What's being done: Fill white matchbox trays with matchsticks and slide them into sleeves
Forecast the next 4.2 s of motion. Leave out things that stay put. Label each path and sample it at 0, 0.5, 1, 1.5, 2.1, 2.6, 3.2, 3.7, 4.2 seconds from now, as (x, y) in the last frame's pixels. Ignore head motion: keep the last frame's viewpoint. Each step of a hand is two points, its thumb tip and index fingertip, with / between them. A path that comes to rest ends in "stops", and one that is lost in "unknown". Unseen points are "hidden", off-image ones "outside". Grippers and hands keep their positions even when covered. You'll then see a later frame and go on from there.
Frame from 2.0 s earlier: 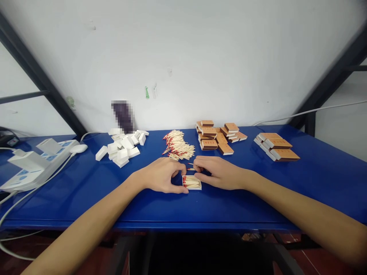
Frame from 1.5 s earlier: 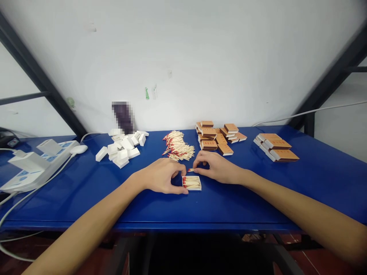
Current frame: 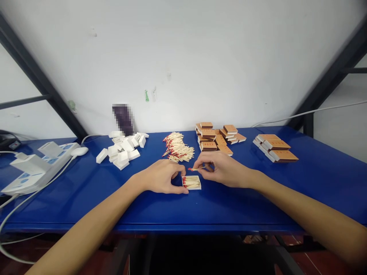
small bunch of red-tipped matchsticks: (197, 169) (192, 179) hidden hidden hidden hidden hidden hidden hidden
brown matchbox sleeve: (225, 150) (225, 150) (225, 150) (222, 146) (207, 178) (201, 177) stops
left hand: (190, 195)/(181, 182) (190, 195)/(182, 181) (189, 196)/(184, 177) (193, 192)/(204, 178) (190, 190)/(196, 169) (188, 184)/(192, 171) (189, 190)/(193, 176) (190, 186)/(194, 178) (191, 189)/(193, 175)
right hand: (199, 171)/(195, 173) (194, 180)/(190, 183) (196, 168)/(194, 172) (220, 150)/(225, 150) (212, 188)/(210, 178) (204, 186)/(204, 176) (206, 184)/(198, 175) (208, 184)/(201, 174) (208, 185)/(198, 174)

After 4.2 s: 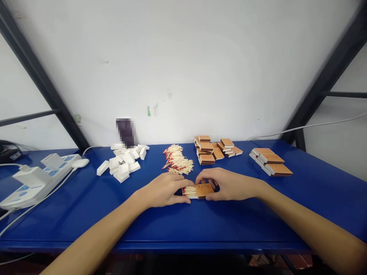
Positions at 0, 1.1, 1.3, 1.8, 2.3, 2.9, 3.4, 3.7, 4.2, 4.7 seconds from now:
brown matchbox sleeve: (204, 190) (195, 190) (200, 185) (198, 193) (286, 163) (284, 167) (287, 169) (282, 167) stops
left hand: (192, 203)/(193, 188) (192, 202)/(188, 189) (192, 197)/(187, 190) (194, 204)/(188, 189) (192, 194)/(189, 194) (189, 193)/(188, 193) stops
right hand: (208, 199)/(198, 187) (196, 196)/(194, 188) (201, 194)/(195, 186) (199, 203)/(191, 189) (289, 168)/(277, 160) (283, 175)/(276, 165) (289, 175)/(279, 166) (286, 173)/(277, 167) (284, 172)/(276, 165) (289, 176)/(279, 161)

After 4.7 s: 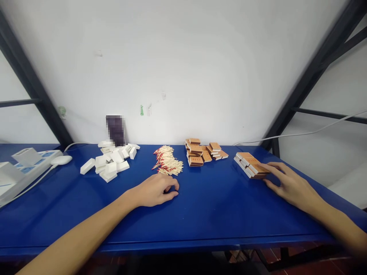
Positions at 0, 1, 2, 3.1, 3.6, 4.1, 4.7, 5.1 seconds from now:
white matchbox tray: hidden (118, 162) (176, 196) (174, 204) stops
brown matchbox sleeve: (196, 160) (192, 164) (196, 175) (199, 171) stops
bunch of red-tipped matchsticks: hidden hidden hidden (166, 173) (168, 180) (172, 185) (172, 186) (173, 190)
left hand: (176, 193)/(176, 194) (127, 166)/(123, 161) (175, 206)/(181, 193) (160, 175)/(160, 173) (161, 178)/(160, 179) (169, 183)/(166, 185) (166, 189)/(167, 188) (166, 192)/(168, 190)
right hand: (266, 179)/(259, 166) (198, 166)/(191, 164) (195, 177)/(192, 179) (175, 176)/(174, 178) (178, 181)/(177, 183) (173, 186)/(171, 185) (178, 181)/(171, 182) (177, 180)/(174, 184)

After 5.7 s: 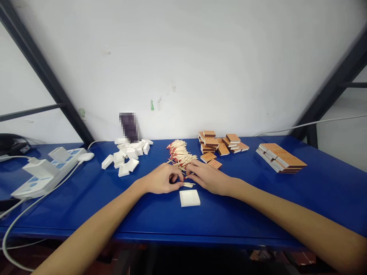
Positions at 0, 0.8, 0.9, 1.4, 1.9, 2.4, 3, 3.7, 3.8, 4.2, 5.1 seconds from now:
left hand: (182, 184)/(182, 185) (181, 177)/(180, 179) (181, 181)/(179, 180) (180, 180)/(179, 180) (176, 181)/(178, 182) (179, 179)/(180, 180) (181, 178)/(187, 178) (180, 178)/(182, 178) (181, 178)/(181, 178) (180, 176)/(180, 178) (173, 171)/(175, 170)
right hand: (190, 175)/(189, 178) (189, 178)/(189, 180) (190, 178)/(189, 181) (190, 178)/(192, 182) (190, 179)/(190, 180) (190, 180)/(189, 183) (189, 177)/(189, 180) (187, 180)/(189, 181) (187, 179)/(190, 181) (187, 179)/(190, 181) (197, 184)/(200, 186)

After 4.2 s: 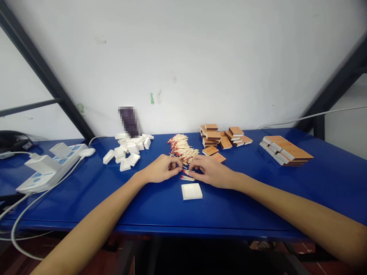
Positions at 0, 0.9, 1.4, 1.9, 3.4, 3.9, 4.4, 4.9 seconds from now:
bunch of red-tipped matchsticks: (188, 178) (188, 178) (188, 178) (188, 178) (188, 174) (191, 174) (191, 189) (191, 191)
left hand: (181, 170)/(181, 172) (174, 165)/(176, 164) (174, 164)/(172, 164) (176, 167)/(181, 168) (185, 176)/(183, 176) (187, 172)/(185, 175) (188, 177)/(189, 175) (182, 177)/(182, 180)
right hand: (188, 173)/(191, 175) (198, 177)/(201, 180) (189, 168)/(191, 173) (198, 164)/(199, 167) (189, 174)/(190, 177) (194, 177)/(194, 179) (197, 192)/(196, 193) (198, 190)/(197, 194)

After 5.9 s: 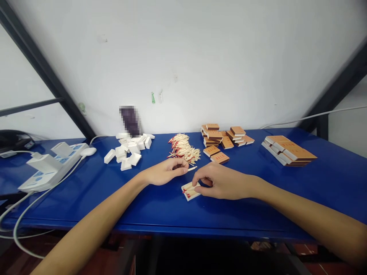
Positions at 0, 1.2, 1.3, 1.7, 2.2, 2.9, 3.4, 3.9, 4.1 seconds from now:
small bunch of red-tipped matchsticks: hidden hidden hidden hidden hidden hidden (180, 163) (186, 173) (188, 175)
left hand: (191, 169)/(185, 175) (193, 176)/(188, 179) (191, 174)/(187, 177) (189, 185)/(184, 181) (174, 157)/(172, 161) (177, 162)/(176, 162) (175, 164)/(174, 165) (185, 173)/(183, 174) (183, 170)/(183, 172)
right hand: (200, 189)/(198, 191) (198, 197)/(200, 184) (198, 198)/(202, 184) (197, 200)/(203, 188) (196, 176)/(198, 175) (193, 173)/(185, 169) (193, 171)/(185, 166) (196, 170)/(187, 169) (193, 172)/(190, 173)

